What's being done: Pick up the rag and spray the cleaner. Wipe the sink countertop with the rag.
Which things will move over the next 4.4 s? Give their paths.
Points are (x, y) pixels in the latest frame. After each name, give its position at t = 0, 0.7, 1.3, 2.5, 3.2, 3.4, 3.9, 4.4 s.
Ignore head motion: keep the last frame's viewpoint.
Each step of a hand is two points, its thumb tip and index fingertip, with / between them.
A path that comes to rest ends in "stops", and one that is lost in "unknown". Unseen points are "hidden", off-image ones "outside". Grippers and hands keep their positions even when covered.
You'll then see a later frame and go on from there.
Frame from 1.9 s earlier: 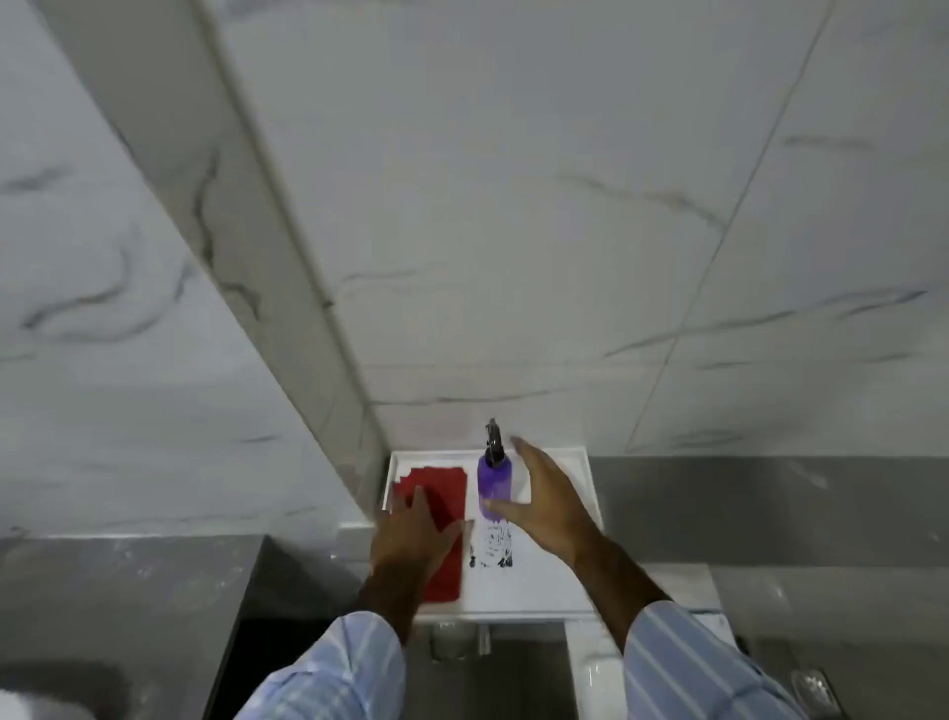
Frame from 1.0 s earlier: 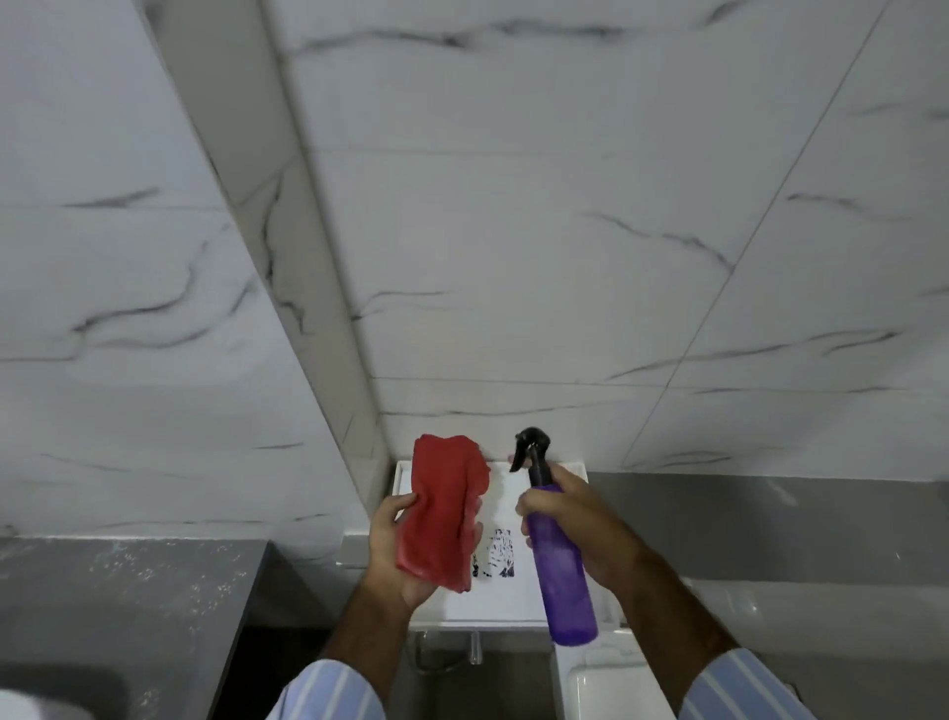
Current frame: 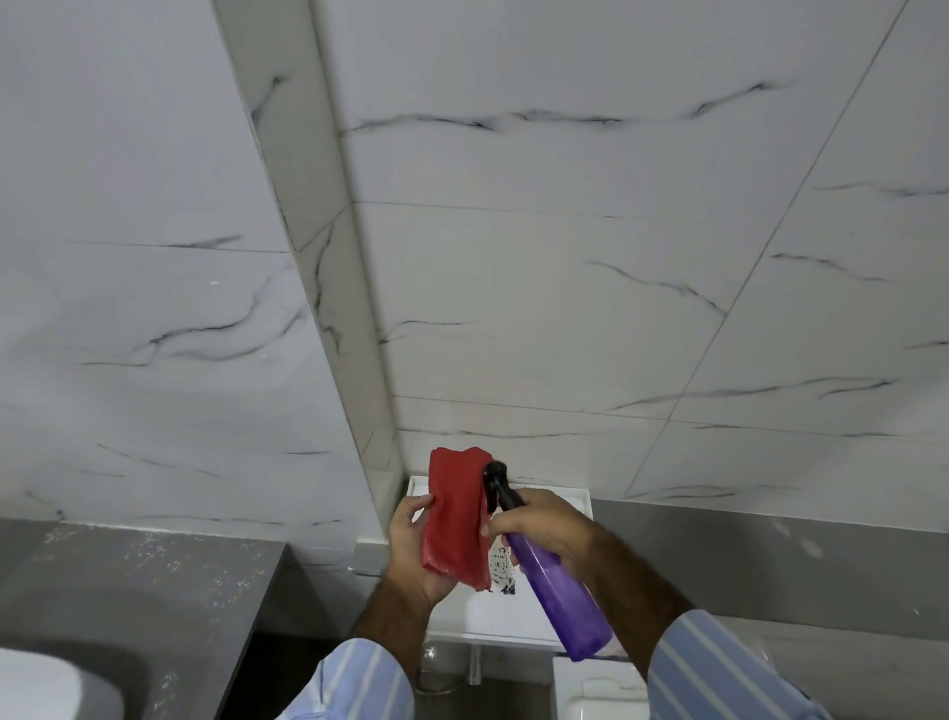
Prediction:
red folded rag: (458, 517) (440, 549) (427, 602) (31, 584) (20, 607) (7, 578) (160, 566) (118, 559)
purple spray bottle: (547, 570) (528, 527) (539, 532) stops
left hand: (443, 497)/(475, 495) (428, 529)/(460, 523) (396, 575)/(442, 568) outside outside outside outside outside
right hand: (486, 539)/(494, 529) (503, 512)/(514, 494) (495, 570)/(464, 608) (89, 582)/(74, 577) outside outside (125, 589)/(127, 552) (83, 582)/(79, 550)

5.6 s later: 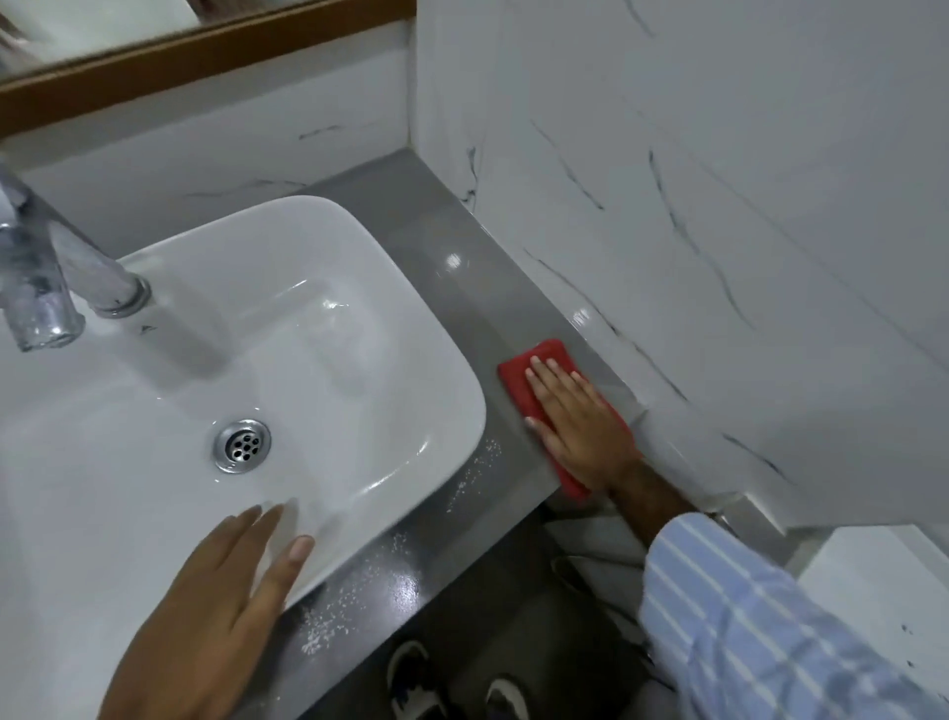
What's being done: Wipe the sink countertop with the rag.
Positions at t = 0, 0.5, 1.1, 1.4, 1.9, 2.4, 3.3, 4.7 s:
red folded rag: (564, 419) (537, 454) (502, 494) (519, 490) (452, 551) (432, 576) outside outside
left hand: (306, 533)/(309, 484) (150, 618)/(170, 589) (171, 611)/(204, 622) (169, 625)/(194, 595) (39, 719)/(70, 670) (35, 718)/(79, 682) outside/(74, 667) unknown
right hand: (531, 418)/(535, 371) (508, 464)/(507, 408) (466, 507)/(470, 448) (478, 484)/(504, 435) (415, 557)/(438, 502) (394, 584)/(417, 522) outside/(173, 705) outside

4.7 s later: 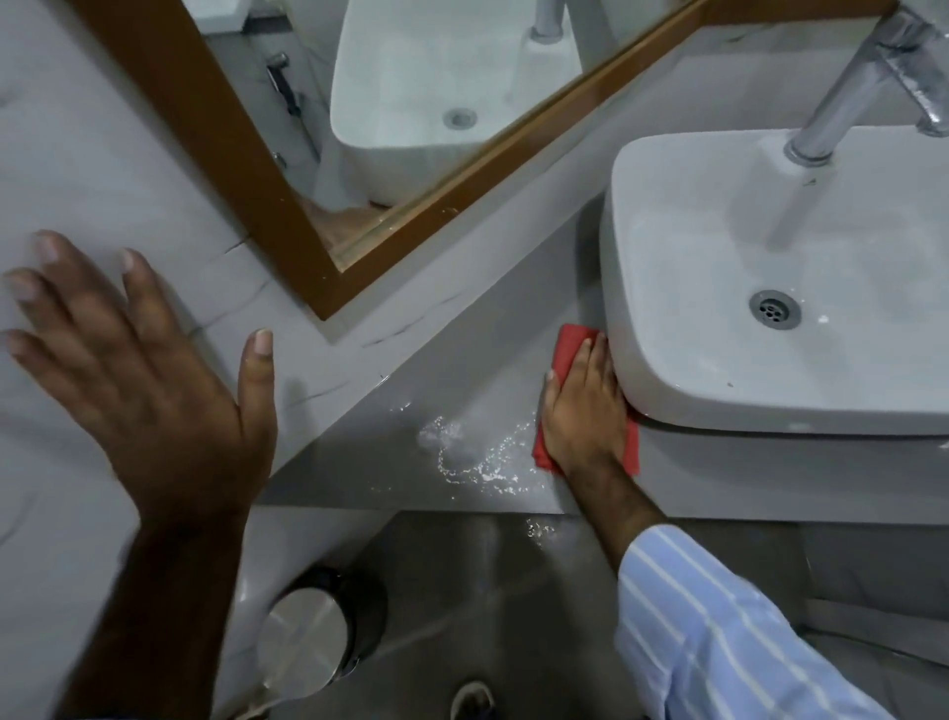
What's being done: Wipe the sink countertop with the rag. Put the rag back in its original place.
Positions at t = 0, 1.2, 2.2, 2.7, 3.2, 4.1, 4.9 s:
red folded rag: (587, 401) (466, 449) (509, 461) (505, 472) (613, 473) (876, 586) outside
left hand: (241, 341)/(108, 279) (243, 325)/(103, 265) (244, 329)/(109, 264) (241, 342)/(117, 269) (514, 448)/(476, 403) (782, 561)/(784, 549) outside
right hand: (555, 375)/(596, 346) (420, 437)/(444, 386) (465, 455)/(483, 403) (467, 489)/(463, 429) (644, 487)/(663, 502) outside outside

